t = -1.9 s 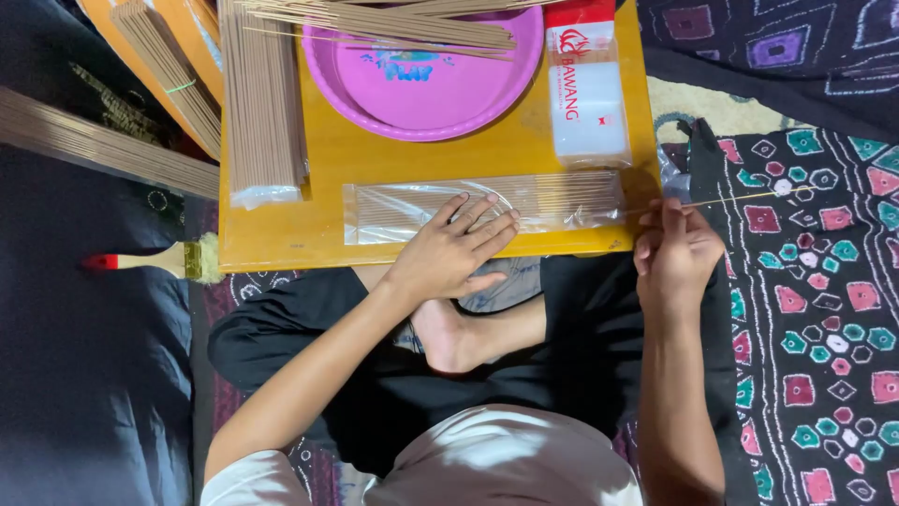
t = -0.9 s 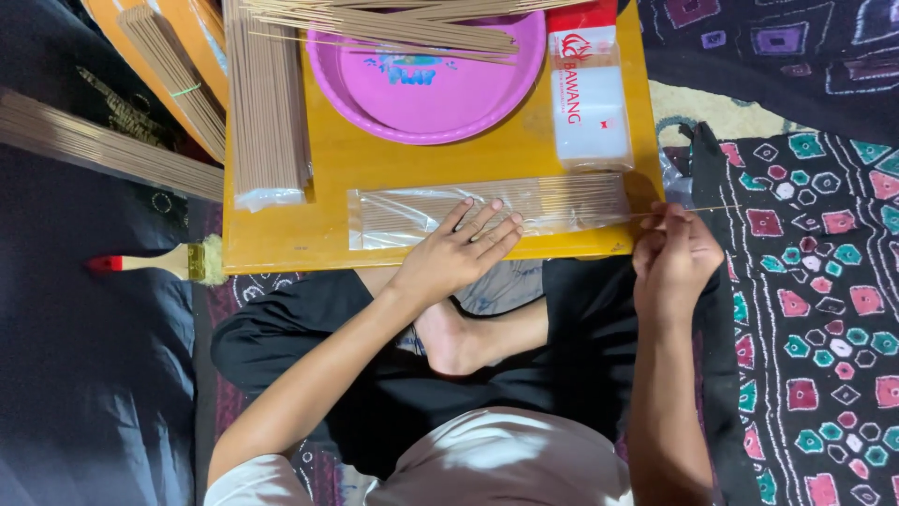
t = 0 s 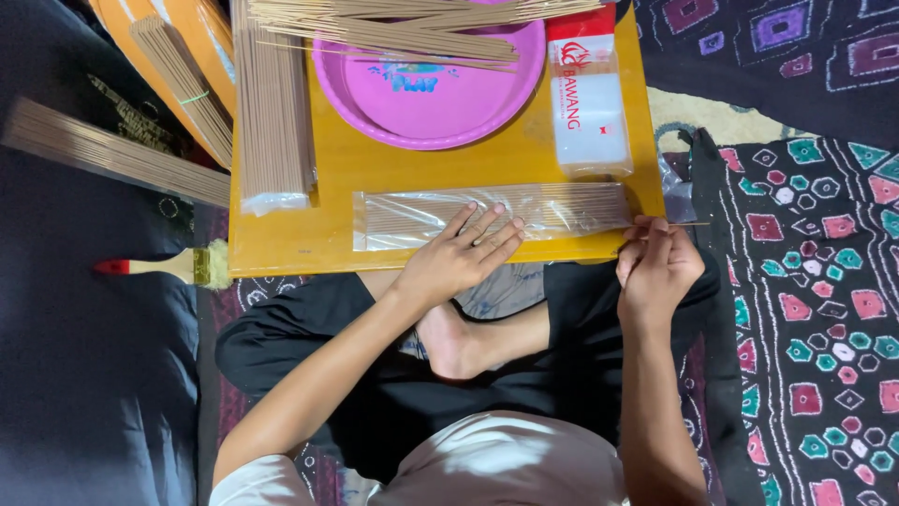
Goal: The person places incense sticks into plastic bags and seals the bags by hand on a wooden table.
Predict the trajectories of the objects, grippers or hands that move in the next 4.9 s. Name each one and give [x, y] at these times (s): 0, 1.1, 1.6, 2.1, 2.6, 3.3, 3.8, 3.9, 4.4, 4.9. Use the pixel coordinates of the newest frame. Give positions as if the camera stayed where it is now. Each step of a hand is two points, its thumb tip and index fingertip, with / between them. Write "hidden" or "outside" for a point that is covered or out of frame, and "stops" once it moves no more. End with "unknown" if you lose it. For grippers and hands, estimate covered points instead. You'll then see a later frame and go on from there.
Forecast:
thin brown incense stick: [579, 228] [515, 232] [498, 232] hidden hidden hidden hidden hidden hidden hidden
left hand: [501, 248]/[519, 234] [500, 247]/[519, 235] [502, 245]/[519, 233] [500, 246]/[519, 231] [481, 253]/[487, 223] [392, 259]/[371, 227] [392, 257]/[368, 225] [397, 260]/[369, 226] [477, 235]/[446, 187] [477, 235]/[453, 191]
right hand: [669, 219]/[640, 223] [640, 221]/[623, 218] [625, 222]/[616, 219] [603, 217]/[600, 206] [538, 207]/[533, 206] [535, 207]/[534, 202] [529, 210]/[531, 203] [531, 209]/[533, 208] [613, 200]/[610, 179] [635, 199]/[617, 180]

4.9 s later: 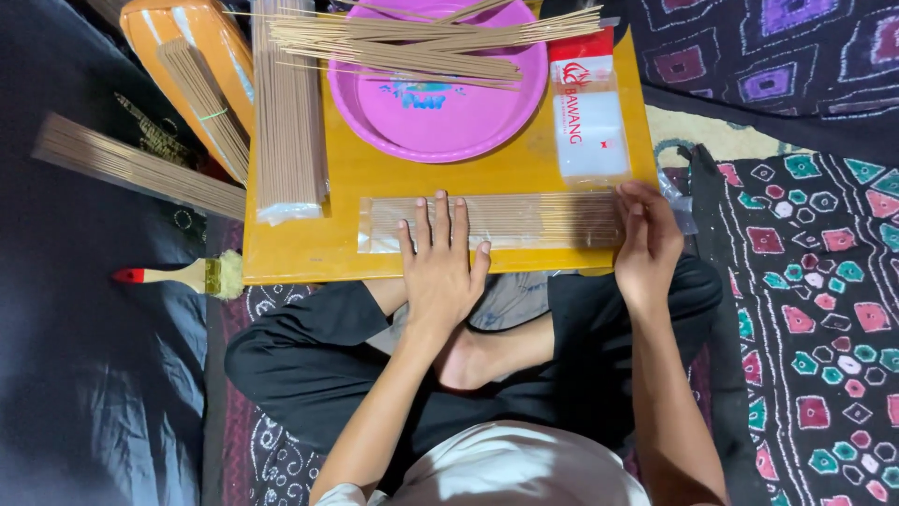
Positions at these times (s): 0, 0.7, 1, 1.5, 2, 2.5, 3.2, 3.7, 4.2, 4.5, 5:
thin brown incense stick: hidden hidden hidden [387, 56] [386, 50] [415, 134] [445, 248] [432, 263] [436, 271] [460, 254] [490, 258]
left hand: [487, 243]/[463, 201] [457, 204]/[452, 181] [426, 97]/[416, 102] [411, 49]/[412, 48] [396, 39]/[404, 36] [396, 88]/[397, 78] [456, 259]/[451, 245] [509, 265]/[507, 256] [514, 269]/[518, 259] [499, 259]/[506, 250] [502, 260]/[512, 256]
right hand: [641, 205]/[623, 187] [569, 162]/[565, 166] [492, 86]/[498, 101] [473, 68]/[476, 74] [474, 47]/[470, 56] [516, 147]/[493, 146] [536, 254]/[526, 240] [522, 263]/[518, 249] [524, 267]/[519, 250] [540, 261]/[530, 249] [556, 266]/[547, 252]

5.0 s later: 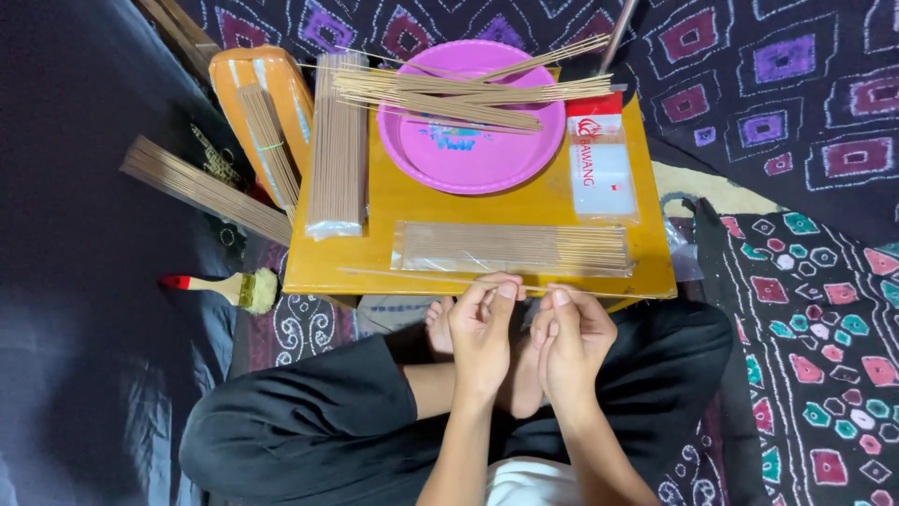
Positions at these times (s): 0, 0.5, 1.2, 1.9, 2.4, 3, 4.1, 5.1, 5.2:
thin brown incense stick: [499, 284] [510, 286] [529, 283] [559, 289] [583, 287] [623, 280] [648, 286] [710, 314] [714, 312]
left hand: [510, 285]/[519, 281] [512, 286]/[523, 281] [493, 286]/[504, 278] [492, 287]/[503, 281] [489, 285]/[498, 278] [484, 287]/[495, 280] [498, 291]/[506, 284] [597, 310]/[601, 309] [593, 309]/[593, 303]
right hand: [561, 295]/[552, 282] [557, 292]/[545, 279] [568, 285]/[560, 271] [569, 290]/[556, 289] [561, 287]/[551, 290] [564, 284]/[558, 280] [620, 283]/[599, 285] [673, 308]/[655, 309] [692, 305]/[673, 311]

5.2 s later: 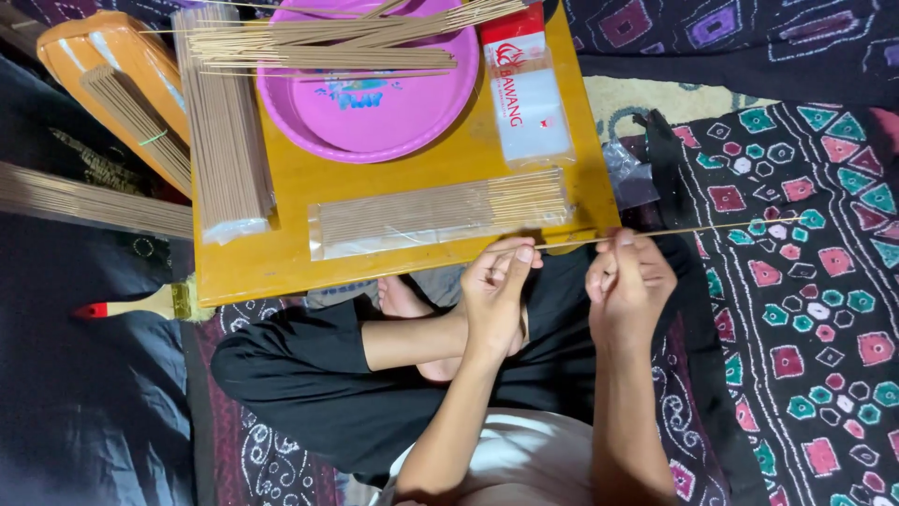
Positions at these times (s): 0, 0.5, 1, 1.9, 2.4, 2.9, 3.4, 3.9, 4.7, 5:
thin brown incense stick: [652, 235] [756, 217] [739, 218] [677, 204] [671, 203] [678, 210] [674, 205] [645, 200] [580, 208] [563, 212]
left hand: [529, 251]/[529, 244] [464, 239]/[469, 220] [465, 240]/[468, 239] [471, 246]/[474, 231] [470, 250]/[473, 239] [476, 253]/[477, 236] [484, 251]/[479, 231] [488, 253]/[481, 231] [479, 243]/[484, 226] [476, 241]/[482, 226]
right hand: [630, 230]/[612, 238] [720, 209]/[702, 215] [712, 211]/[695, 218] [620, 209]/[610, 210] [620, 209]/[609, 208] [621, 218]/[611, 218] [596, 218]/[593, 218] [635, 199]/[620, 201] [625, 195]/[608, 204] [632, 196]/[612, 202]

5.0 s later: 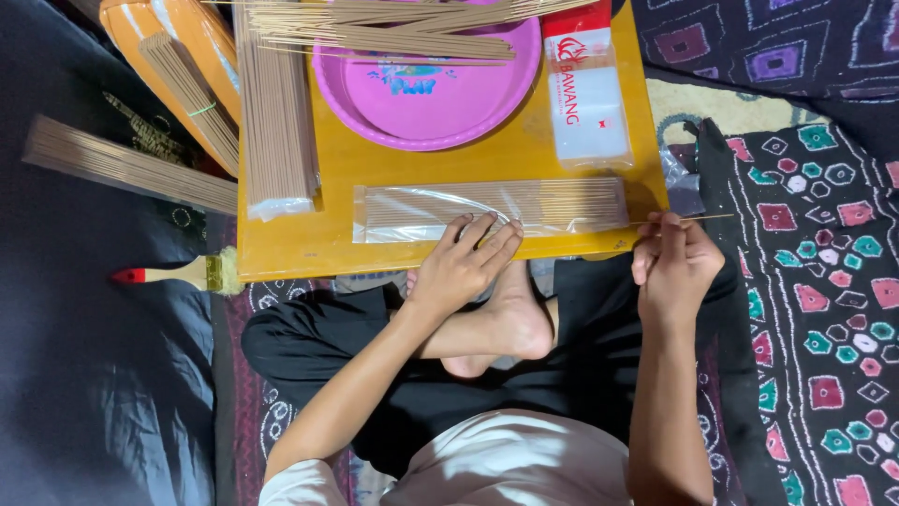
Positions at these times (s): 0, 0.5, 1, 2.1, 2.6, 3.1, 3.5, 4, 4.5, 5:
thin brown incense stick: [601, 225] [578, 226] [547, 227] [514, 228] [496, 230] [492, 227] hidden hidden hidden hidden
left hand: [511, 247]/[519, 232] [513, 249]/[519, 232] [517, 250]/[519, 232] [514, 250]/[518, 232] [512, 251]/[516, 233] [514, 248]/[518, 231] [513, 249]/[517, 230] [503, 249]/[507, 228] [416, 258]/[379, 231] [419, 263]/[388, 233]
right hand: [675, 215]/[654, 219] [671, 218]/[649, 219] [672, 217]/[653, 216] [644, 220]/[634, 214] [630, 223]/[621, 218] [619, 225]/[611, 222] [638, 220]/[632, 209] [528, 209]/[526, 204] [525, 201]/[530, 207] [557, 201]/[559, 210]

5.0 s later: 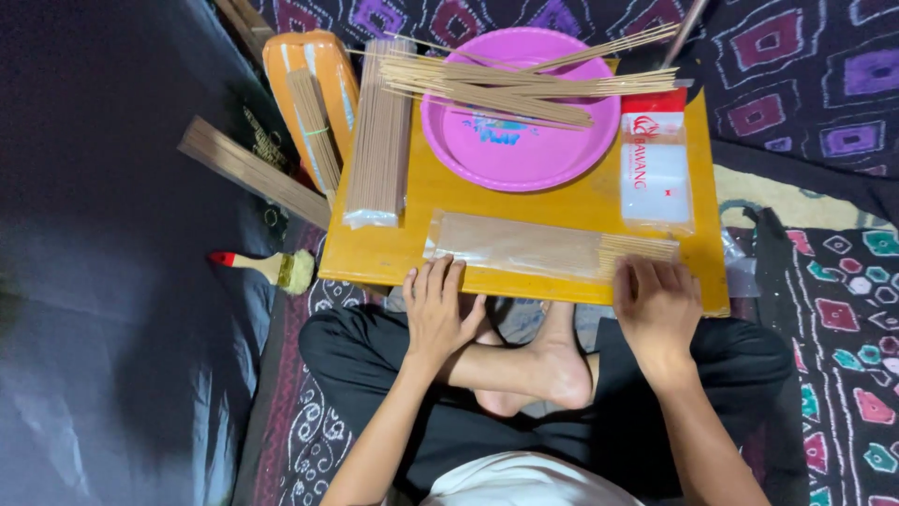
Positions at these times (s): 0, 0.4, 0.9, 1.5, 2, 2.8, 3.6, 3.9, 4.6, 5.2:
thin brown incense stick: hidden hidden hidden hidden [470, 102] [472, 89] [465, 276] [487, 283] [513, 285] [564, 292]
left hand: [485, 293]/[463, 260] [522, 271]/[500, 230] [519, 267]/[498, 224] [500, 172]/[503, 152] [474, 97]/[480, 96] [459, 104]/[469, 85] [470, 282]/[461, 269] [525, 292]/[528, 278] [559, 299]/[564, 287] [555, 299]/[556, 284]
right hand: [627, 258]/[628, 267] [626, 261]/[630, 272] [669, 250]/[669, 254] [601, 156]/[598, 152] [534, 117]/[531, 120] [571, 85]/[567, 83] [547, 310]/[537, 294] [580, 303]/[570, 287] [583, 306]/[577, 291] [609, 302]/[597, 293]

